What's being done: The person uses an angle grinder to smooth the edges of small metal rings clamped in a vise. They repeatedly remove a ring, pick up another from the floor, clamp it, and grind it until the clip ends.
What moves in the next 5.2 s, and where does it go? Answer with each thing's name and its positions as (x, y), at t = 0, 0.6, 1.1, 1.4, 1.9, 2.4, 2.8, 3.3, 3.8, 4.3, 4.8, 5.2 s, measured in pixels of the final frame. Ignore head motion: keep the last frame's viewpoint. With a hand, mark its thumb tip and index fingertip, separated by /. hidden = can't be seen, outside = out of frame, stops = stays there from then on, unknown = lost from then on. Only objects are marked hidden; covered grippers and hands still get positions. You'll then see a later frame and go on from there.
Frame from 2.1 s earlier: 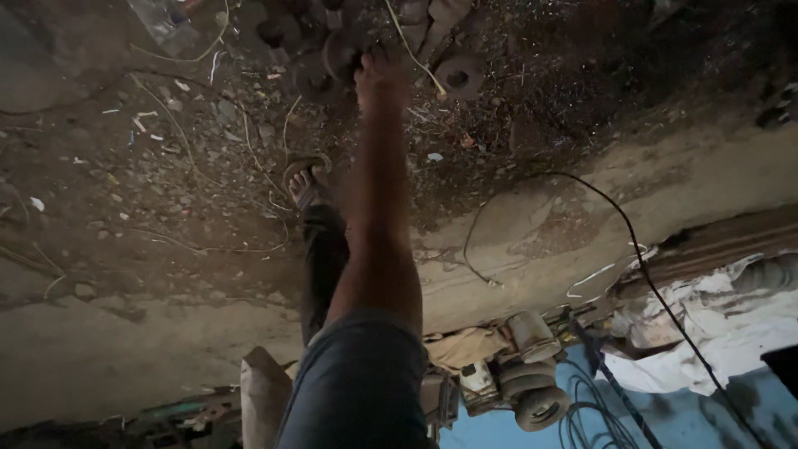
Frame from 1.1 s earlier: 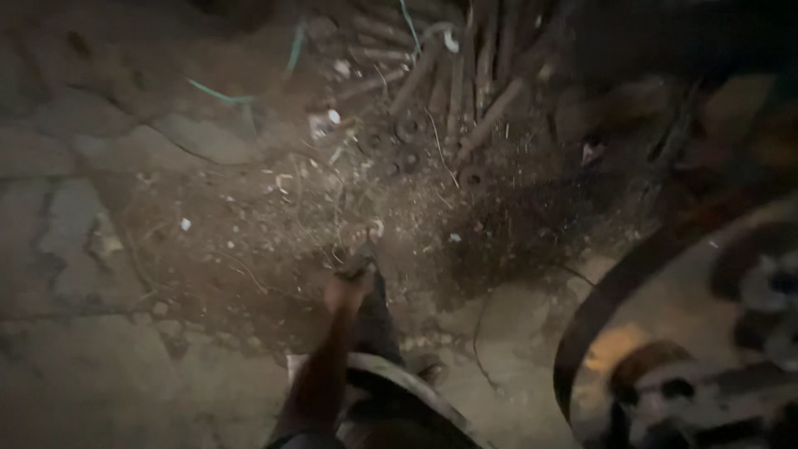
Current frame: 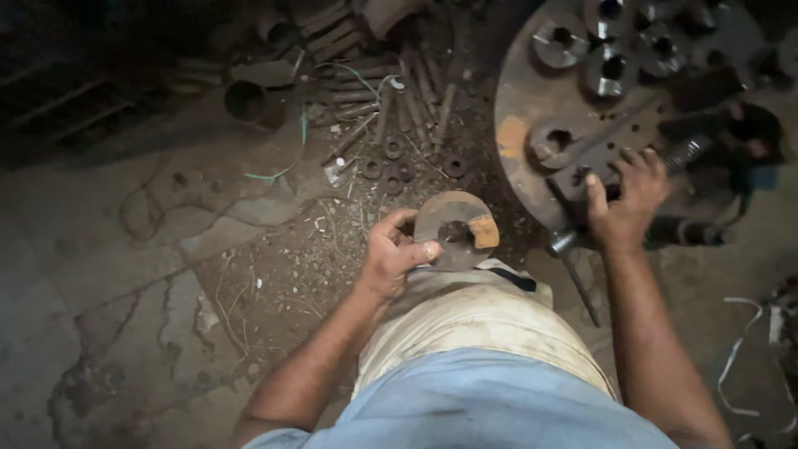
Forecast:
metal ring with an orange rusty lug: (455, 232) (521, 247) (520, 258) (513, 262) (494, 241) (525, 104) (543, 102) stops
blue angle grinder: (752, 162) (752, 162) (752, 162) (752, 162) (752, 162) (752, 162) (752, 162) (752, 162) (754, 120) (764, 154) (735, 403) (649, 367)
left hand: (432, 249)/(432, 221) (452, 208)/(483, 237) (466, 221)/(480, 252) (474, 274)/(479, 243) (470, 231)/(464, 225) (514, 101)/(489, 107) (531, 119)/(510, 88) (411, 241)/(397, 222) (359, 218)/(355, 216) (377, 230)/(366, 248) (538, 187)/(540, 161) (634, 294)/(637, 275)
right hand: (583, 177)/(612, 158) (568, 241)/(535, 223) (565, 252)/(530, 234) (545, 285)/(543, 234) (533, 250)/(525, 228) (596, 338)/(592, 336) (542, 382)/(538, 383) (641, 306)/(661, 302) (725, 171)/(761, 148) (729, 194)/(775, 181) (669, 446)/(659, 417) (604, 423)/(572, 383)

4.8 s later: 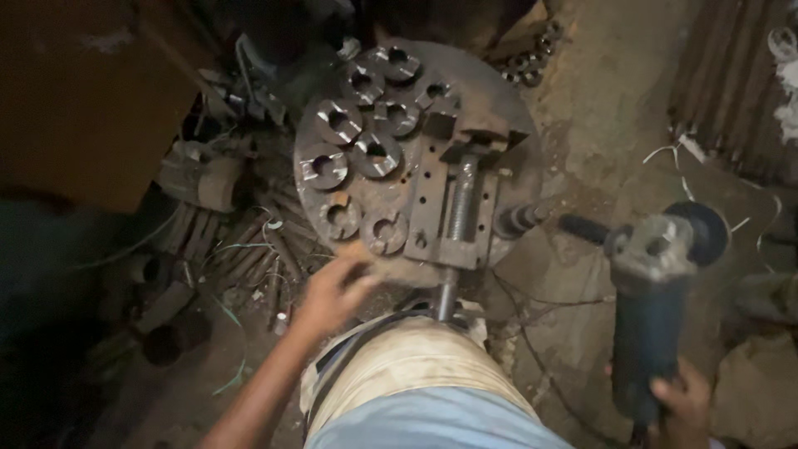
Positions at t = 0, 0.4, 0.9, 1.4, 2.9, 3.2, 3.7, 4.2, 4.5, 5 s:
blue angle grinder: (651, 303) (558, 351) (554, 289) (560, 304) (532, 200) (534, 201) (534, 204) (529, 203) (545, 201) (558, 220)
left hand: (376, 284)/(365, 260) (479, 335)/(482, 304) (485, 302)/(474, 285) (493, 294)/(490, 276) (482, 201)/(466, 189) (487, 201)/(468, 190) (483, 198)/(470, 186) (478, 200)/(462, 188) (494, 200)/(482, 188) (500, 216)/(488, 208)
right hand: (642, 377)/(625, 348) (590, 395)/(549, 376) (588, 335)/(575, 318) (569, 365)/(584, 342) (556, 288)/(594, 256) (559, 290)/(596, 255) (553, 291)/(594, 261) (549, 291)/(584, 262) (570, 288)/(605, 258) (577, 303)/(622, 279)

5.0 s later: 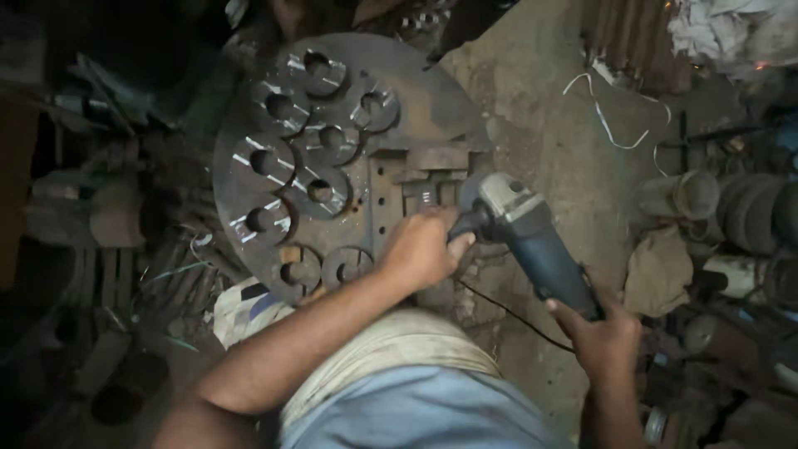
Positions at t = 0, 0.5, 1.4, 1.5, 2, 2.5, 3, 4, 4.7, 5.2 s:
blue angle grinder: (531, 242) (521, 234) (521, 232) (516, 231) (513, 230) (521, 230) (507, 230) (522, 234) (500, 232) (512, 235)
left hand: (469, 242)/(453, 230) (468, 234)/(446, 218) (467, 230)/(441, 216) (462, 231)/(437, 220) (462, 234)/(436, 224) (466, 229)/(439, 218) (460, 225)/(435, 216) (466, 225)/(445, 208) (454, 229)/(429, 223) (464, 233)/(438, 223)
right hand: (549, 304)/(587, 272) (544, 297)/(570, 253) (542, 302)/(573, 258) (542, 298)/(571, 254) (549, 296)/(577, 253) (548, 297)/(577, 258) (540, 295)/(569, 252) (543, 288)/(573, 254) (528, 295)/(554, 257) (531, 304)/(561, 261)

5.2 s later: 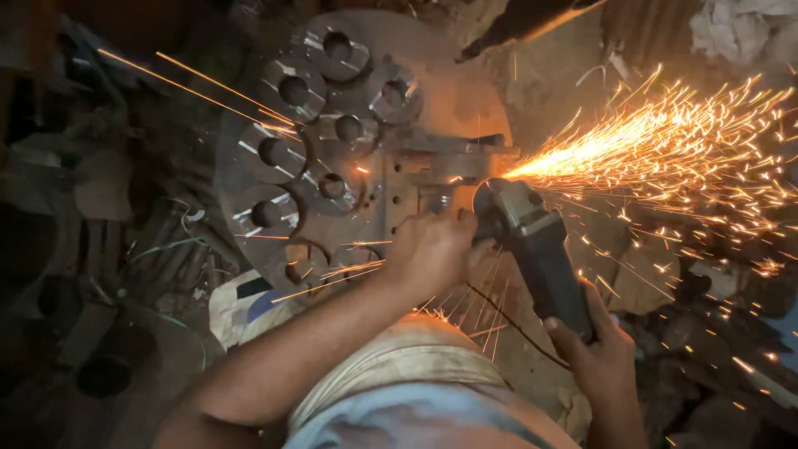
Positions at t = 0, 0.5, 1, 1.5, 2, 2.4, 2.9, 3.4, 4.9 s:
blue angle grinder: (535, 251) (541, 256) (533, 259) (519, 256) (514, 257) (511, 255) (539, 255) (537, 256) (524, 258)
left hand: (486, 248)/(458, 234) (489, 247)/(467, 226) (479, 252)/(456, 228) (475, 255)/(446, 237) (474, 253)/(444, 239) (457, 255)/(433, 241) (489, 247)/(463, 232) (488, 244)/(462, 227) (475, 258)/(448, 241)
right hand: (546, 322)/(581, 278) (547, 326)/(583, 285) (539, 330)/(573, 283) (534, 330)/(567, 285) (530, 330)/(561, 288) (522, 334)/(550, 292) (545, 323)/(580, 282) (543, 320)/(584, 285) (531, 337)/(559, 293)

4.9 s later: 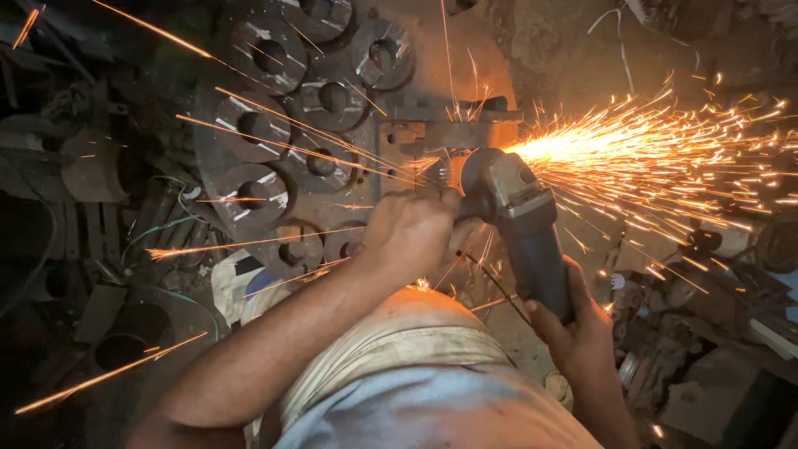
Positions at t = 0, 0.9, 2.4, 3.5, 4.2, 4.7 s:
right hand: (531, 305)/(561, 261) (527, 301)/(548, 259) (541, 281)/(557, 244) (534, 282)/(546, 251) stops

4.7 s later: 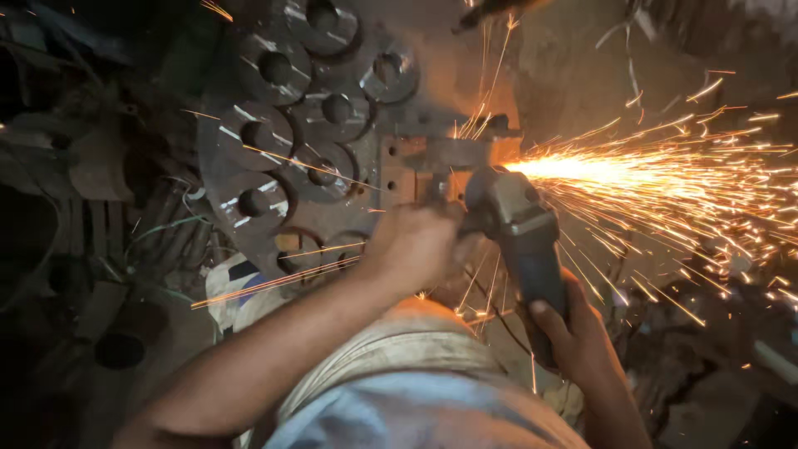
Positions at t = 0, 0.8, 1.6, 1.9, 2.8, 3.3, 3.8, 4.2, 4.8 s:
left hand: (475, 243)/(449, 225) (471, 244)/(453, 218) (470, 249)/(452, 218) (481, 247)/(459, 224) (479, 249)/(457, 223) (471, 251)/(442, 233) (470, 250)/(444, 230) (469, 249)/(444, 232) (466, 251)/(438, 239)

